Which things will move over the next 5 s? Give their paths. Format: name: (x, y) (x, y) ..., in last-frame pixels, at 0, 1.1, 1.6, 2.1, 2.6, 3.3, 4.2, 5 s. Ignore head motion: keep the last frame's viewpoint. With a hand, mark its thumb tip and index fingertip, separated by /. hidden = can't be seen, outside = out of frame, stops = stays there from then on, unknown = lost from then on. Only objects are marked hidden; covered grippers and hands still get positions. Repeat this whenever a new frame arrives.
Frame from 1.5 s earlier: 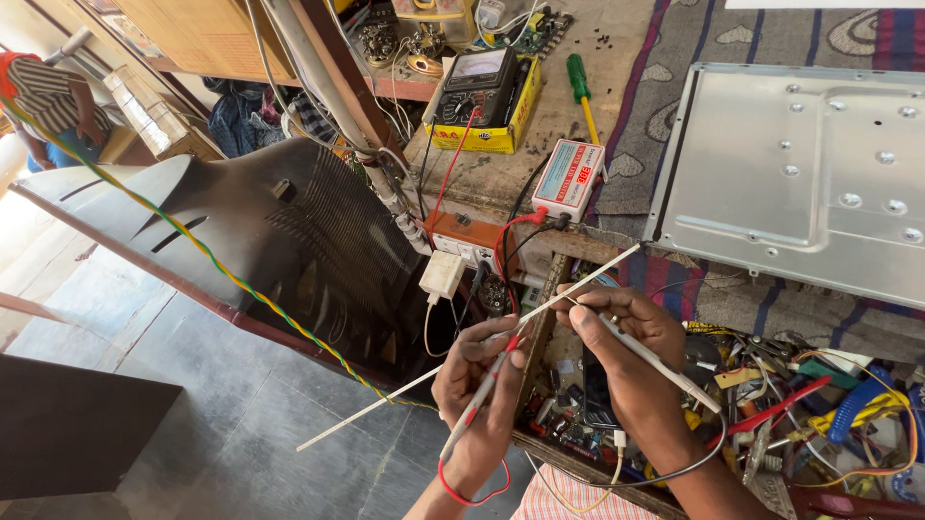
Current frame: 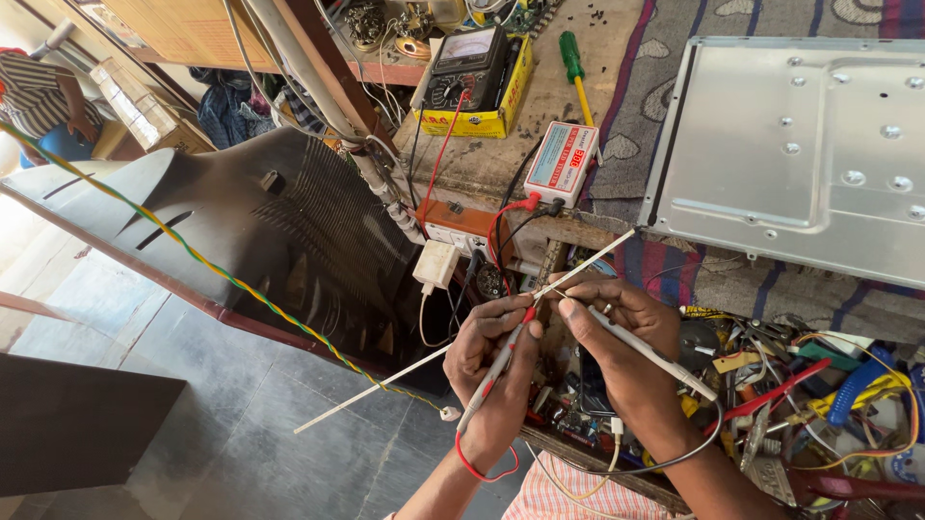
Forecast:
long thin white LED strip: (465, 335) (472, 327) (475, 325) (475, 325) (472, 326) (475, 320) stops
grey test probe with red tip and red lead: (496, 367) (495, 355) (499, 355) (499, 354) (499, 357) (496, 352) stops
grey test probe with black tip and black lead: (647, 351) (646, 344) (648, 341) (647, 343) (645, 341) (647, 339) stops
left hand: (532, 325)/(523, 325) (531, 318)/(523, 317) (534, 316)/(527, 313) (534, 317)/(527, 316) (535, 319)/(527, 315) (532, 315)/(526, 309) stops

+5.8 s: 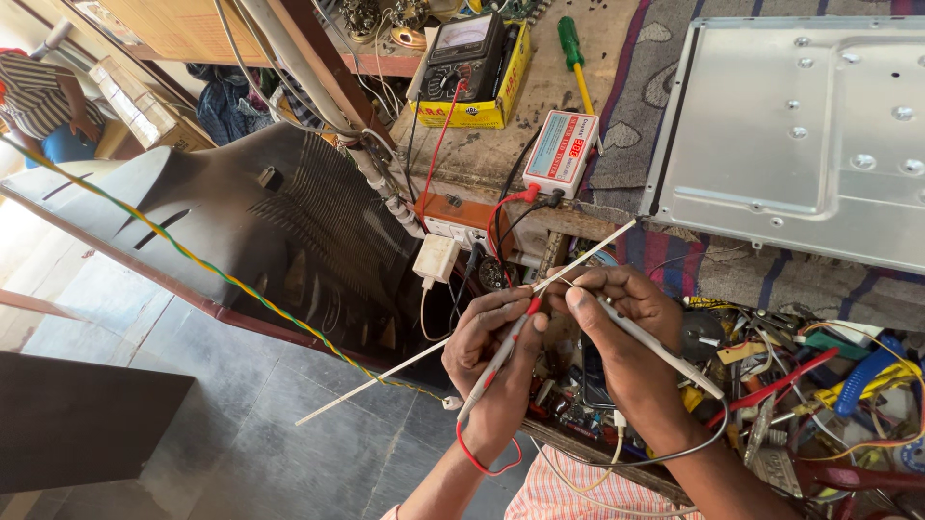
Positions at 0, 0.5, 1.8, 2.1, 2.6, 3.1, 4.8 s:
long thin white LED strip: (468, 328) (469, 329) (463, 335) (450, 344) (427, 353) (380, 356) (339, 342)
grey test probe with red tip and red lead: (499, 357) (500, 357) (491, 364) (478, 372) (460, 381) (419, 378) (369, 365)
grey test probe with black tip and black lead: (656, 347) (656, 348) (642, 352) (630, 360) (611, 372) (614, 389) (667, 473)
left hand: (539, 321)/(529, 309) (541, 320)/(532, 308) (530, 324)/(520, 315) (517, 331)/(508, 324) (497, 339)/(491, 331) (459, 338)/(451, 332) (402, 327)/(396, 320)
right hand: (579, 294)/(578, 283) (578, 297)/(578, 285) (570, 302)/(569, 291) (562, 305)/(562, 296) (550, 316)/(552, 304) (603, 360)/(607, 333) unknown

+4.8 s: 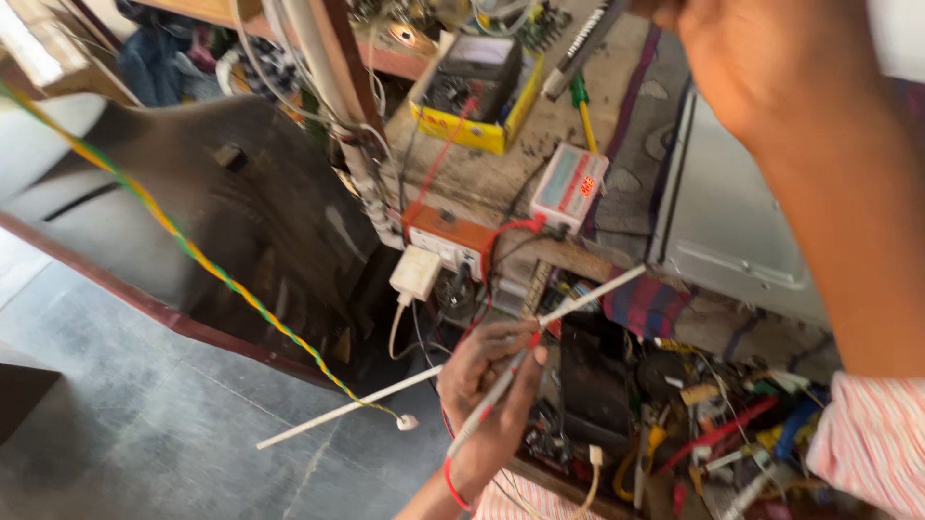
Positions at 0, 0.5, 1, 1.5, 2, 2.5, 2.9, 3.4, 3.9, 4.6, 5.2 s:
long thin white LED strip: (454, 364) (486, 397) (502, 396) (500, 391) (486, 378) (488, 397) (479, 389) (480, 389) (477, 385) (481, 396) (478, 398)
grey test probe with red tip and red lead: (494, 393) (521, 421) (534, 420) (537, 420) (524, 407) (525, 428) (519, 418) (518, 420) (517, 415) (510, 427) (504, 428)
black and grey marker pen: hidden (775, 490) outside outside (827, 358) (711, 398) (636, 408) (631, 404) (673, 417) outside (909, 301)
black marker cap: hidden (798, 449) outside outside (859, 290) stops
left hand: (535, 353)/(526, 344) (561, 377)/(552, 369) (572, 377)/(560, 369) (575, 373)/(564, 365) (563, 367)/(555, 361) (566, 385)/(558, 378) (559, 379)/(551, 371) (557, 378)/(548, 373) (557, 374)/(547, 369) (548, 384)/(538, 379) (544, 384)/(536, 376)

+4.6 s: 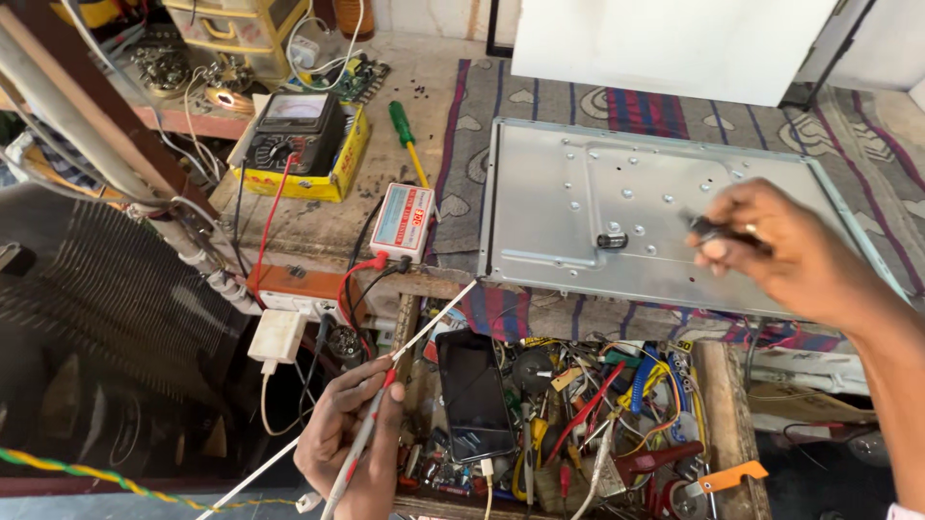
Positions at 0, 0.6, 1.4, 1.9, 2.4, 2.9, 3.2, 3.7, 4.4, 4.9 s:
long thin white LED strip: (325, 416) (322, 418) (296, 434) (283, 418) (234, 395) (280, 443) (320, 430) (310, 398) (296, 396) (295, 394)
grey test probe with red tip and red lead: (361, 438) (354, 440) (357, 439) (340, 428) (282, 415) (319, 466) (362, 452) (373, 431) (364, 426) (364, 422)
grey test probe with black tip and black lead: (603, 452) (603, 452) (603, 452) (603, 452) (603, 452) (570, 488) (535, 441) (520, 393) (470, 385) (467, 385)
black and grey marker pen: (737, 237) (663, 239) (645, 140) (362, 79) hidden hidden hidden (330, 161) stops
black marker cap: (611, 240) (611, 240) (453, 106) (332, 4) hidden hidden hidden hidden hidden hidden
left hand: (393, 383)/(383, 382) (388, 385)/(379, 379) (391, 386)/(384, 378) (377, 376)/(363, 370) (318, 367)/(306, 359) (353, 411)/(339, 401) (392, 401)/(381, 395) (399, 387)/(389, 383) (389, 375)/(383, 367) (388, 374)/(380, 368)
right hand: (710, 254)/(704, 224) (651, 259)/(617, 207) (614, 133)/(607, 152) outside (313, 217)/(299, 197) (534, 441)/(517, 413) (544, 439)/(526, 406) (489, 377)/(484, 340) (426, 364)/(422, 337) (422, 367)/(418, 341)

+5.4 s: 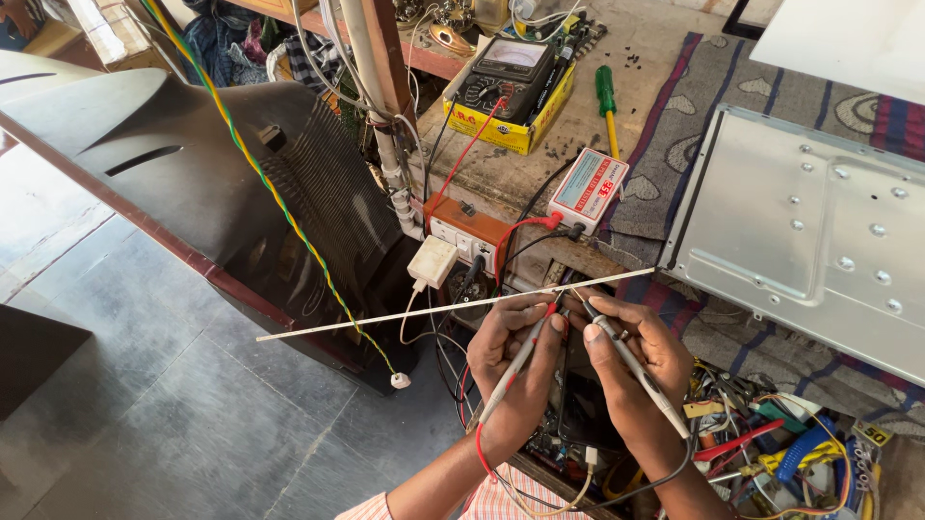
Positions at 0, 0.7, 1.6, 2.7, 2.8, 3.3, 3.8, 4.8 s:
long thin white LED strip: (457, 306) (454, 311) (457, 309) (453, 312) (453, 312) (451, 315) (456, 317) (468, 331)
grey test probe with red tip and red lead: (517, 361) (519, 364) (515, 366) (510, 369) (510, 369) (509, 370) (513, 372) (508, 387)
grey test probe with black tip and black lead: (637, 368) (638, 369) (654, 361) (654, 362) (654, 362) (654, 362) (656, 364) (682, 401)
left hand: (556, 320)/(545, 315) (556, 324)/(546, 318) (556, 323)/(546, 320) (553, 327)/(544, 322) (553, 327)/(545, 320) (553, 328)/(543, 324) (554, 331)/(543, 328) (548, 355)/(538, 335)
right hand: (593, 330)/(594, 304) (593, 332)/(592, 304) (590, 312)/(599, 308) (593, 313)/(599, 307) (592, 313)/(600, 307) (592, 313)/(599, 308) (594, 320)/(601, 315) (646, 365)/(654, 343)

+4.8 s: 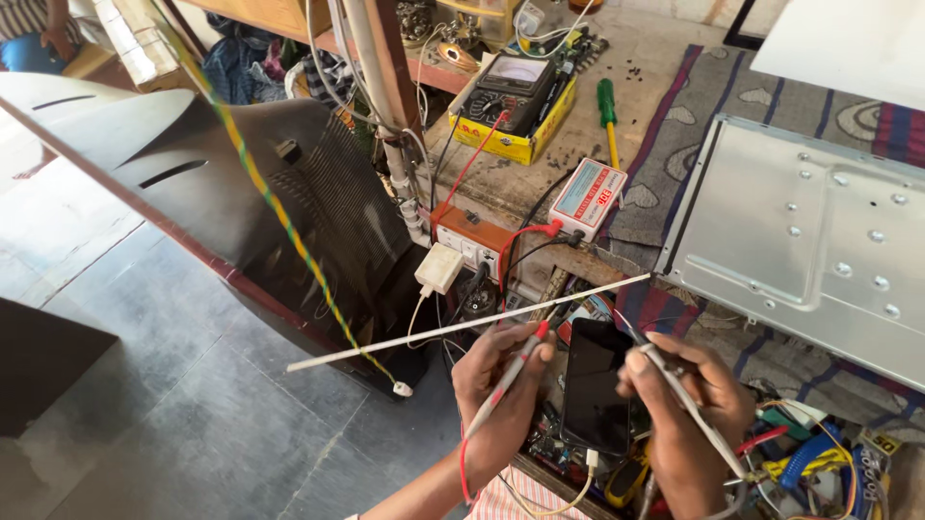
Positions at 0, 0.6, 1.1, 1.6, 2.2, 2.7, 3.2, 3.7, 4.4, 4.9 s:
long thin white LED strip: (471, 324) (473, 314) (469, 319) (467, 322) (465, 324) (470, 322) (506, 312) (500, 313) (460, 334) (459, 331)
grey test probe with red tip and red lead: (509, 377) (514, 350) (517, 353) (514, 353) (513, 356) (512, 355) (527, 349) (524, 349) (503, 367) (507, 367)
grey test probe with black tip and black lead: (682, 397) (662, 354) (656, 360) (653, 363) (653, 367) (653, 367) (657, 348) (660, 353) (647, 378) (652, 385)
left hand: (547, 347)/(537, 328) (555, 319)/(547, 307) (562, 326)/(550, 311) (557, 326)/(548, 311) (558, 328)/(548, 310) (561, 330)/(546, 313) (566, 329)/(555, 315) (565, 329)/(552, 315) (552, 339)/(542, 320) (555, 342)/(543, 320)
right hand: (642, 357)/(650, 337) (613, 317)/(616, 305) (608, 322)/(613, 311) (606, 324)/(612, 314) (606, 327)/(610, 318) (607, 335)/(614, 321) (620, 327)/(633, 318) (618, 330)/(631, 327) (601, 340)/(609, 327) (603, 341)/(613, 328)

